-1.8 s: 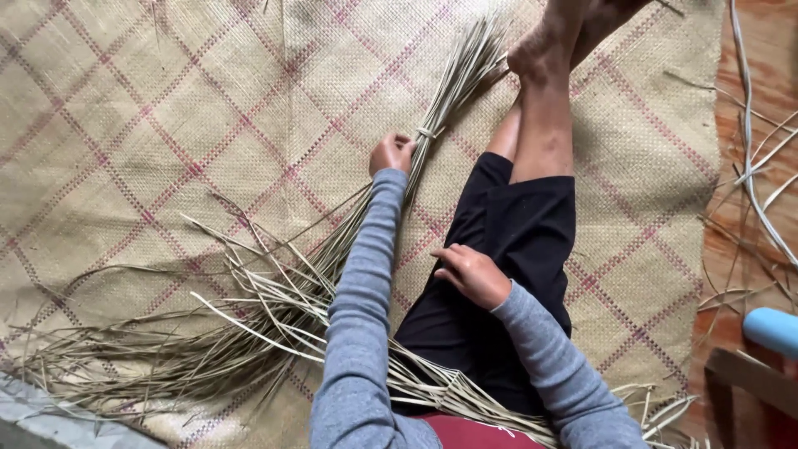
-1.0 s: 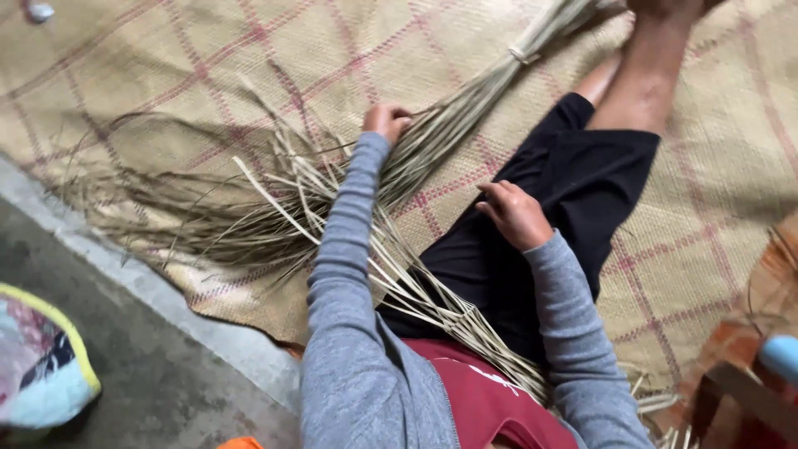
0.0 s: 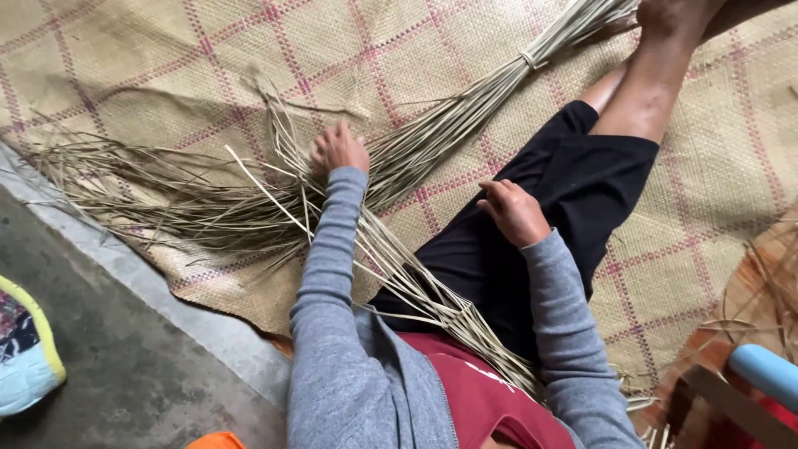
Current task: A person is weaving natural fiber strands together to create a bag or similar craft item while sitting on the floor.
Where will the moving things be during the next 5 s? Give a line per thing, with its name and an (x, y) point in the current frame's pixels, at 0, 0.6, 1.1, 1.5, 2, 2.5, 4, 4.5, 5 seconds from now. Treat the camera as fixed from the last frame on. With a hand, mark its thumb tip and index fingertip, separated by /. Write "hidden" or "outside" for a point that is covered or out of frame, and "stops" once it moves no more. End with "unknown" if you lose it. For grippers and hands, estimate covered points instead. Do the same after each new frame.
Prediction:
single dried fiber strand: hidden hidden hidden hidden (364, 157) (366, 168) (303, 155) (345, 154) (418, 144)
left hand: (361, 136)/(346, 127) (415, 96)/(414, 95) (425, 115)/(418, 115) (417, 130)/(408, 127) (417, 146)/(416, 141) (364, 179)/(363, 162) (253, 161)/(248, 159) (236, 152)/(233, 156) (444, 126)/(439, 123)
right hand: (479, 207)/(482, 187) (476, 196)/(476, 172) (454, 144)/(437, 117) (458, 157)/(442, 129) (424, 131)/(427, 141) (440, 125)/(440, 129) (450, 128)/(456, 126) (458, 119)/(460, 120) (459, 116)/(456, 115)

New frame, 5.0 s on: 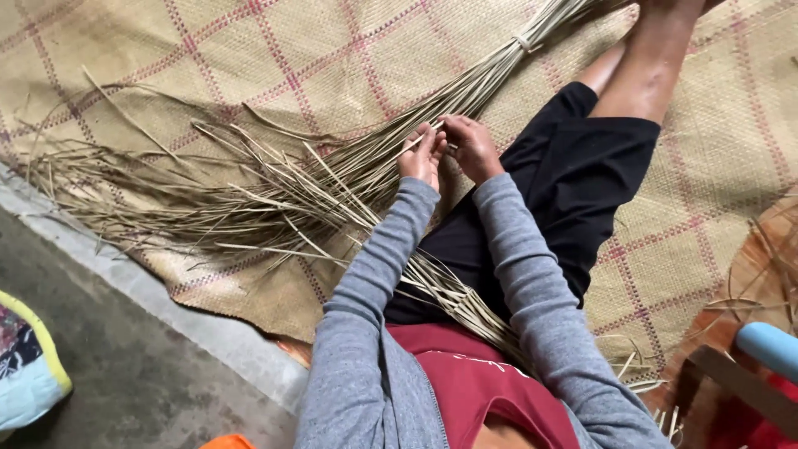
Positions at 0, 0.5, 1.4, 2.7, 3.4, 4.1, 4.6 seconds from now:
single dried fiber strand: (405, 150) (416, 159) (348, 237) outside (659, 404) (591, 289) (645, 283)
left hand: (430, 129)/(425, 126) (420, 152)/(423, 153) (250, 300)/(250, 303) outside (562, 351)/(584, 348) (501, 340)/(503, 344) (466, 337)/(474, 337)
right hand: (446, 119)/(442, 117) (455, 103)/(452, 103) (545, 132)/(545, 128) outside (602, 375)/(602, 369) (651, 251)/(652, 252) outside

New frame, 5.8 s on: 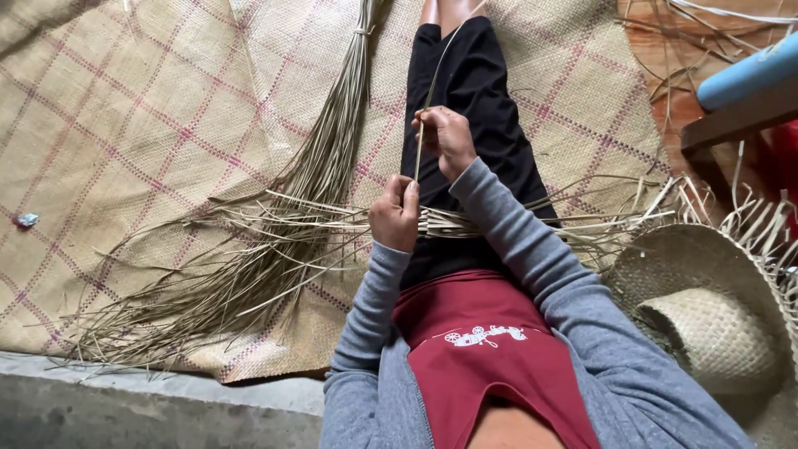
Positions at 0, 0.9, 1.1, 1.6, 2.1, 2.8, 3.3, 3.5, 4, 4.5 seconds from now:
single dried fiber strand: (428, 102) (425, 179) (419, 201) (409, 214) (414, 219) (443, 181) (532, 193) (418, 207) (378, 221) (319, 205)
left hand: (413, 185)/(417, 190) (402, 207)/(401, 200) (403, 209)/(393, 208) (397, 213)/(388, 213) (317, 188)/(323, 185) (253, 215)/(257, 214) (291, 219)/(294, 216) (425, 220)/(424, 201) (361, 192)/(361, 184) (301, 178)/(301, 176)
right hand: (424, 115)/(419, 114) (425, 166)/(430, 161) (410, 209)/(403, 205) (410, 219)/(405, 214) (462, 259)/(456, 258) (582, 184)/(603, 211) (555, 131)/(559, 135) (432, 221)/(425, 226) (408, 251)/(410, 257) (412, 283)/(423, 291)

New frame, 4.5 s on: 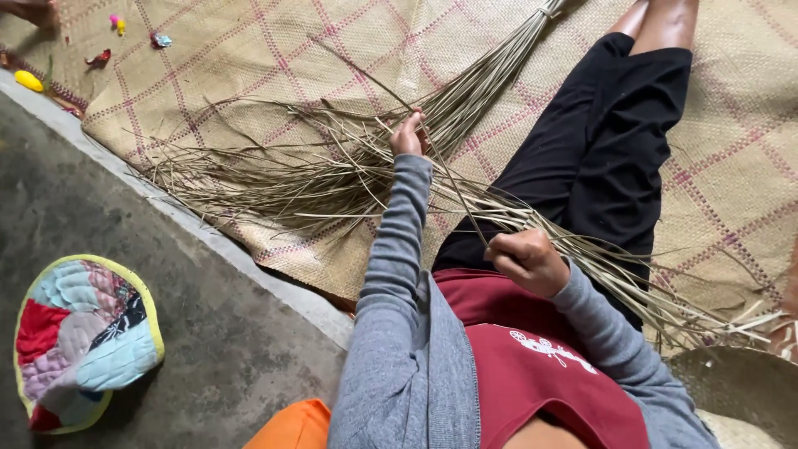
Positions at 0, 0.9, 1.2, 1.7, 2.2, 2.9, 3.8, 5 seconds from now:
single dried fiber strand: (430, 143) (622, 180) (530, 177) (568, 231) (526, 239) (509, 215) (502, 137) (525, 209)
left hand: (417, 115)/(417, 114) (333, 98)/(355, 100) (560, 218)/(572, 219) (559, 238)/(577, 246) (488, 188)/(493, 187) (352, 77)/(353, 74) (527, 179)/(534, 172) (411, 126)/(409, 117)
right hand: (490, 250)/(494, 263) (723, 267)/(704, 287) (572, 247)/(588, 244) (578, 253)/(560, 259) (571, 284)/(555, 296) (675, 353)/(666, 356) (544, 184)/(538, 204) (626, 290)/(618, 293)

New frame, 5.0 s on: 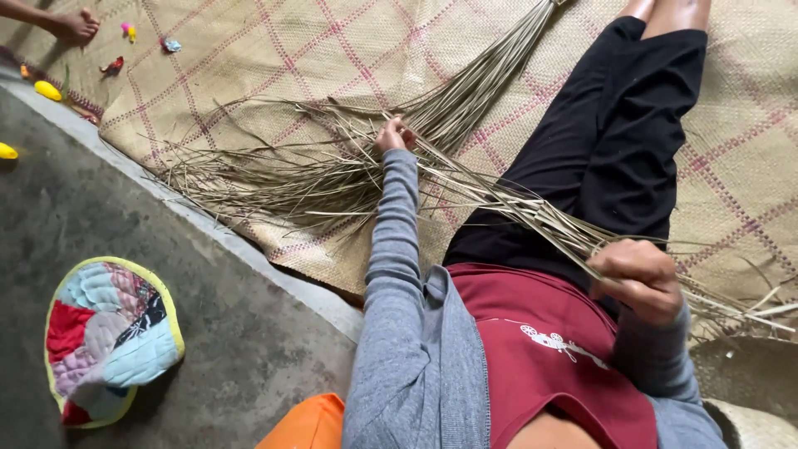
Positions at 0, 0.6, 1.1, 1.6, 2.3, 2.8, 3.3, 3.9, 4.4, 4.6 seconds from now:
single dried fiber strand: (511, 206) (548, 196) (508, 183) (497, 174) (490, 175) (479, 180) (528, 177) (510, 154) (499, 174) (524, 152)
left hand: (400, 125)/(397, 116) (528, 208)/(543, 210) (491, 163)/(488, 165) (449, 148)/(452, 149) (451, 150)/(451, 146) (440, 142)/(439, 140) (546, 198)/(543, 193) (553, 223)/(555, 218) (510, 190)/(519, 184) (435, 156)/(440, 152)
right hand: (605, 290)/(596, 293) (575, 238)/(562, 241) (534, 206)/(534, 224) (537, 200)/(534, 215) (527, 209)/(525, 221) (519, 214)/(519, 227) (547, 203)/(541, 215) (567, 225)/(558, 229) (609, 193)/(614, 191) (733, 166)/(733, 170)

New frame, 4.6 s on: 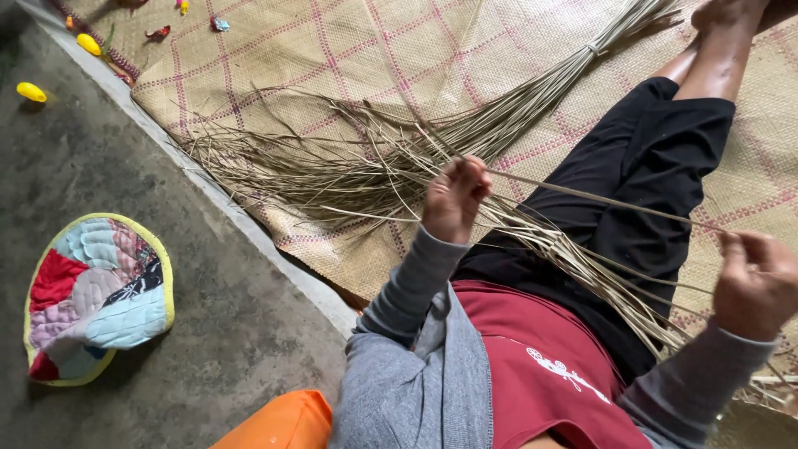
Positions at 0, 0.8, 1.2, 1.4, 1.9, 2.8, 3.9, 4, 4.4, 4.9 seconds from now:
single dried fiber strand: (549, 186) (583, 232) (600, 213) (586, 196) (600, 207) (571, 245) (511, 271) (509, 273) stops
left hand: (471, 171)/(475, 168) (569, 247)/(568, 265) (523, 226)/(524, 233) (473, 181)/(470, 186) (402, 146)/(413, 152) (551, 253)/(561, 250) (505, 278)/(504, 272) stops
right hand: (735, 235)/(734, 239) (592, 251)/(554, 221) (642, 200)/(624, 201) (701, 199)/(694, 193) (684, 217)/(662, 209) (583, 248)/(576, 245) (520, 274)/(515, 271) stops

